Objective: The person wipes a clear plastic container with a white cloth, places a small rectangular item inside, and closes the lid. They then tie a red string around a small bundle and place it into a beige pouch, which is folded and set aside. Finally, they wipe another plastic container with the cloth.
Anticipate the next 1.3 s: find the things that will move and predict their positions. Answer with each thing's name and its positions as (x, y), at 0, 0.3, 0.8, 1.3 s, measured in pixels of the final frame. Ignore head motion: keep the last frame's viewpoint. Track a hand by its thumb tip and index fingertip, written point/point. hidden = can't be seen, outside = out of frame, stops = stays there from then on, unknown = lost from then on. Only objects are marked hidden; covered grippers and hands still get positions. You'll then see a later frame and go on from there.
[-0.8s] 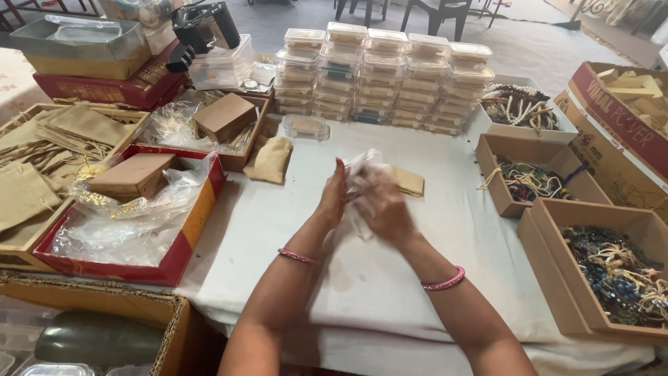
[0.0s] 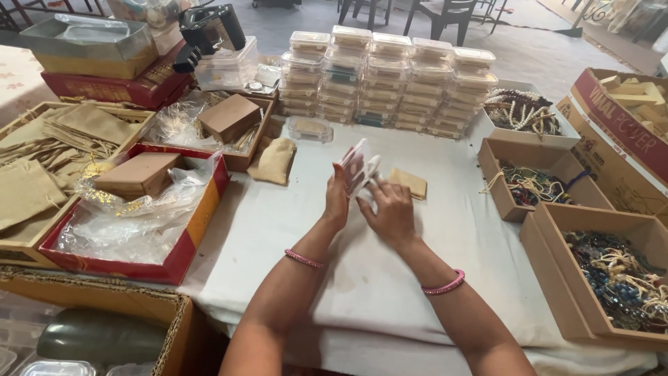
clear plastic container: (355, 167) (345, 166) (364, 199) (364, 187)
white cloth: (368, 180) (358, 188) (378, 205) (409, 169)
left hand: (333, 163)/(353, 148) (319, 159)/(344, 145) (355, 178)/(359, 174) (344, 167)/(352, 163)
right hand: (360, 200)/(366, 182) (350, 215)/(355, 196) (388, 195)/(386, 199) (398, 177)/(410, 172)

